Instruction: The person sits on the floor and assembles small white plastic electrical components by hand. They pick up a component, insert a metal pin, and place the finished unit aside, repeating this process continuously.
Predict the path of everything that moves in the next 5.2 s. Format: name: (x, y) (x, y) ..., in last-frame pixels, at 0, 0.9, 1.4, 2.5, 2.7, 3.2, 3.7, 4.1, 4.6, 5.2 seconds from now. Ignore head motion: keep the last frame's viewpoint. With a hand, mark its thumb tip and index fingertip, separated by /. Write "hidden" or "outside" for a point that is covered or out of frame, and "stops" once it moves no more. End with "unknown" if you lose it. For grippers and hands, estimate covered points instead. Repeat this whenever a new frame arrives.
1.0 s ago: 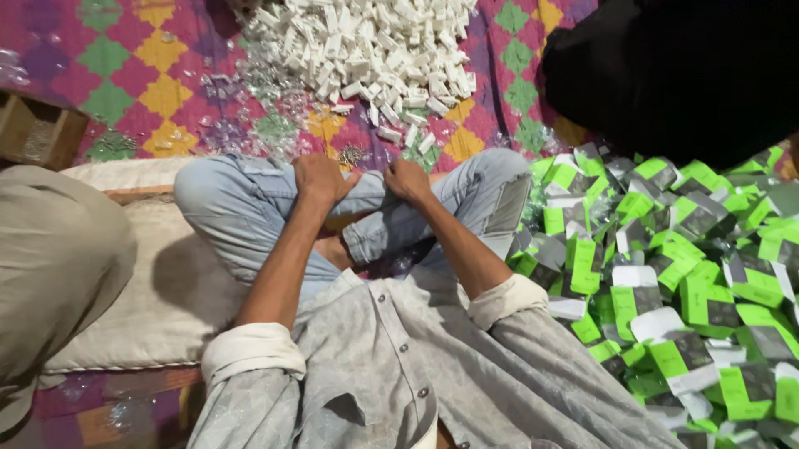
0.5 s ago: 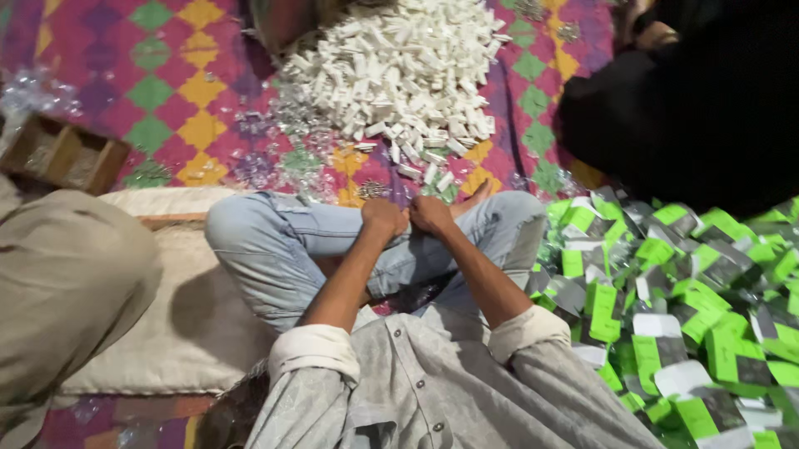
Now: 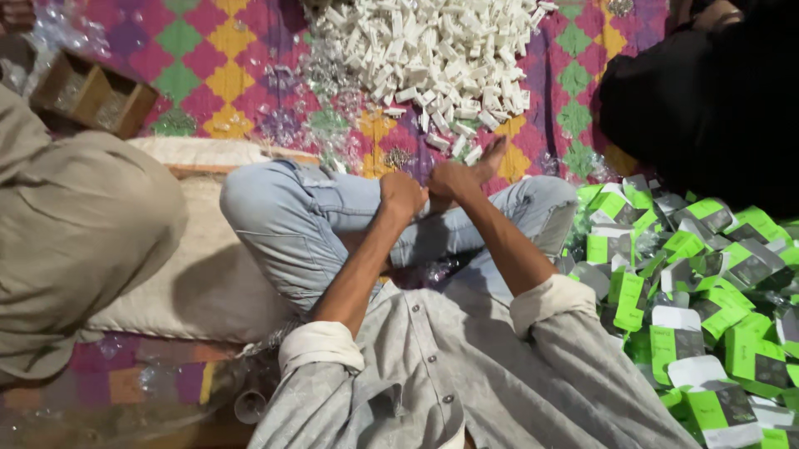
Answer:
left hand: (430, 185)/(410, 191) (435, 211)/(411, 217) (424, 158)/(407, 163) (272, 102)/(259, 105) (267, 101)/(246, 97) (328, 17)/(318, 11) (384, 133)/(371, 127) (384, 141)/(371, 135) (383, 148)/(369, 139) (387, 151)/(375, 143)
right hand: (416, 180)/(429, 182) (449, 208)/(459, 212) (432, 125)/(435, 132) (380, 176)/(367, 179) (384, 184)/(372, 189) (393, 196)/(384, 203) (378, 188)/(371, 194) (362, 185)/(355, 189) (346, 180)/(341, 179) (345, 176)/(342, 175)

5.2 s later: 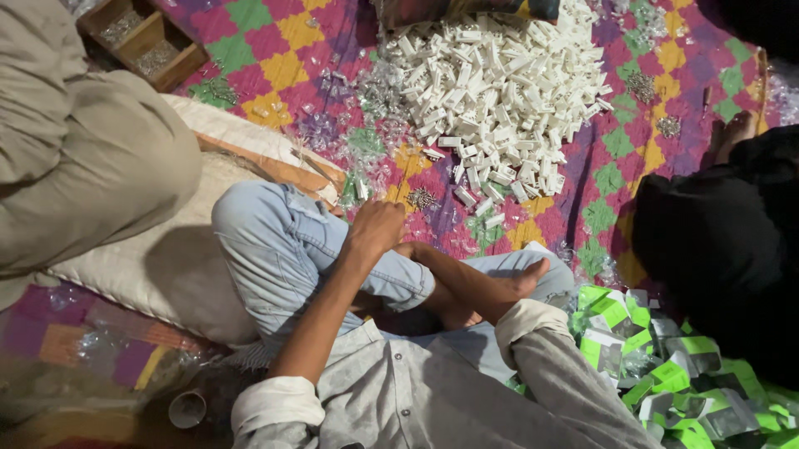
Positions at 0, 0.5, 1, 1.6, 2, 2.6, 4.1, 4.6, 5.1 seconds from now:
thin metal tool: hidden hidden hidden hidden hidden (472, 284) (407, 130) (396, 75) (444, 177)
left hand: (406, 231)/(396, 218) (407, 233)/(398, 224) (410, 218)/(401, 207) (407, 220)/(397, 221) (433, 265)/(407, 261) (432, 243)/(406, 237) (432, 234)/(421, 241) (427, 219)/(420, 219) (433, 175)/(431, 175)
right hand: (356, 246)/(352, 240) (361, 245)/(357, 238) (371, 232)/(367, 228) (370, 225)/(366, 222) (410, 220)/(409, 217) (481, 280)/(466, 284) (400, 126)/(397, 132) (383, 78)/(389, 76) (436, 179)/(438, 175)

